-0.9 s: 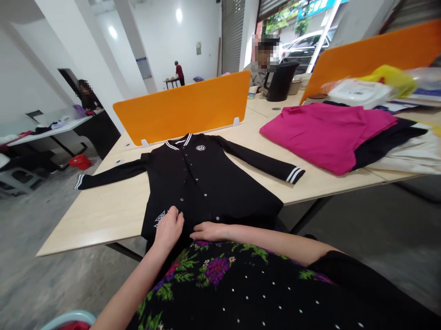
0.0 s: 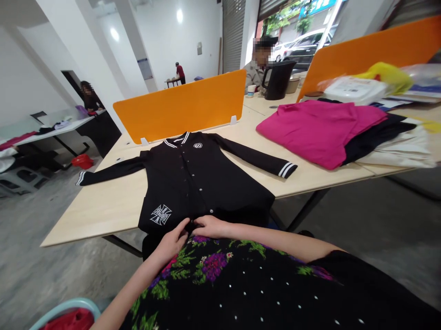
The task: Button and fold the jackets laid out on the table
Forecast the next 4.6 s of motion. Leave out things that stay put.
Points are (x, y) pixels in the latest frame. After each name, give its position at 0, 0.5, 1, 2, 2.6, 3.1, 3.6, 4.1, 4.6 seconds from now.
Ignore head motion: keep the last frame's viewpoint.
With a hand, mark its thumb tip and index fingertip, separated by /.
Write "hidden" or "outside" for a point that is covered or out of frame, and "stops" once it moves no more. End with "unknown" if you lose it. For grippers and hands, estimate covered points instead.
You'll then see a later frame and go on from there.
left hand: (184, 234)/(189, 221) (200, 218)/(203, 214) (201, 220)/(211, 211) (188, 209)/(192, 200) (174, 211)/(171, 197) (159, 164)/(155, 156) (161, 158)/(159, 154) (166, 186)/(167, 177) (149, 198)/(149, 202)
right hand: (193, 233)/(194, 232) (215, 224)/(226, 219) (214, 221)/(221, 219) (207, 227)/(211, 230) (214, 209)/(206, 202) (199, 146)/(198, 140) (204, 145)/(204, 142) (216, 160)/(217, 154) (234, 165)/(233, 168)

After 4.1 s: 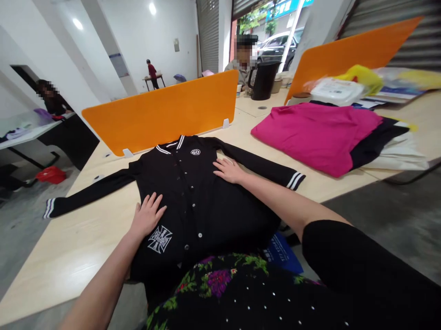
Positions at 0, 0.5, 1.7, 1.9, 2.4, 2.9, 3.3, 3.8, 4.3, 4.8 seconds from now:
left hand: (161, 211)/(161, 198) (141, 232)/(142, 235) (184, 268)/(180, 266) (184, 272)/(176, 265) (199, 264)/(191, 274) (197, 283)/(193, 297) (157, 275)/(150, 266) (142, 283)/(141, 287) (190, 214)/(186, 208) (181, 183)/(176, 181)
right hand: (216, 173)/(214, 165) (237, 178)/(235, 182) (187, 221)/(183, 225) (186, 228)/(184, 233) (183, 229)/(178, 237) (200, 214)/(200, 222) (205, 282)/(203, 269) (208, 200)/(204, 203) (188, 181)/(187, 180) (181, 170)/(181, 167)

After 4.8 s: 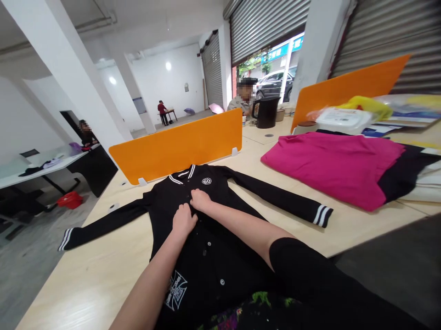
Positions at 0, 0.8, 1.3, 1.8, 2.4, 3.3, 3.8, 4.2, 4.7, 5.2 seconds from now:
black varsity jacket: (203, 235) (199, 228) (200, 223) (205, 235) (205, 235) (205, 235) (204, 232) (206, 225) (206, 232) (204, 232)
left hand: (193, 213)/(188, 211) (187, 198)/(185, 197) (183, 184)/(183, 188) (204, 221)/(203, 209) (204, 224)/(201, 211) (201, 224)/(200, 212) (203, 222)/(201, 214) (206, 201)/(203, 193) (207, 201)/(201, 195) unknown
right hand: (193, 199)/(193, 196) (191, 196)/(190, 194) (187, 196)/(188, 194) (197, 195)/(192, 186) (263, 241)/(254, 227) (360, 267)/(348, 264) (314, 188)/(311, 189) (286, 128)/(289, 135) (197, 158)/(198, 161) (212, 185)/(209, 184)

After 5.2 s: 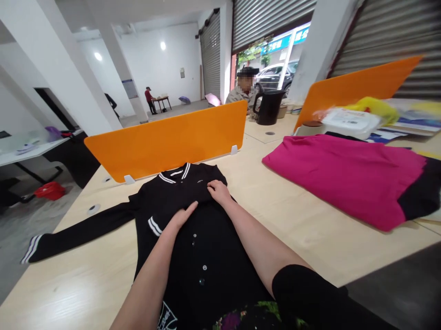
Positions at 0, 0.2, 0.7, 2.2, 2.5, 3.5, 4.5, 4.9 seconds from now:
right hand: (208, 187)/(204, 186) (210, 187)/(207, 187) (200, 187)/(196, 184) (191, 204)/(187, 199) (204, 179)/(198, 179) (217, 191)/(215, 185) (201, 188)/(203, 180) (200, 191)/(201, 180)

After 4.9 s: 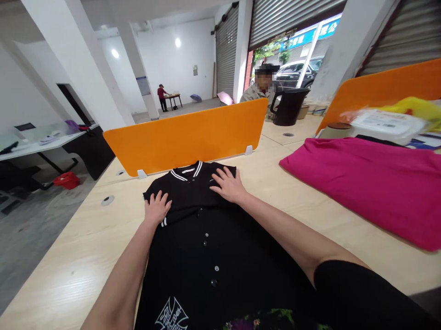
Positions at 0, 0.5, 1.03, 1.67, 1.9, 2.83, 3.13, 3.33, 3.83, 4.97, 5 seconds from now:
black varsity jacket: (208, 237) (208, 237) (208, 237) (205, 240) (203, 238) (212, 274) (203, 251) (199, 218) (201, 213) (212, 235) (213, 234)
left hand: (171, 202)/(167, 193) (175, 208)/(171, 197) outside/(163, 307) outside unknown
right hand: (213, 188)/(213, 178) (213, 200)/(211, 189) (264, 248)/(253, 235) outside/(326, 305) outside/(278, 293) outside (347, 250)/(320, 244) (265, 161)/(250, 169) (241, 187)/(246, 181) (248, 215)/(245, 211) (243, 212)/(240, 208)

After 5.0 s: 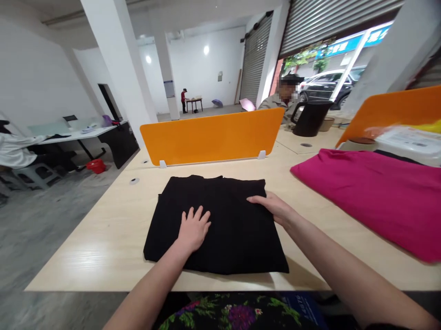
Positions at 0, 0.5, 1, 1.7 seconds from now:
black varsity jacket: (218, 225) (175, 228) (189, 242) (185, 232)
right hand: (246, 197)/(244, 195) (174, 200)/(173, 195) (214, 210)/(212, 201) (213, 194)/(212, 194)

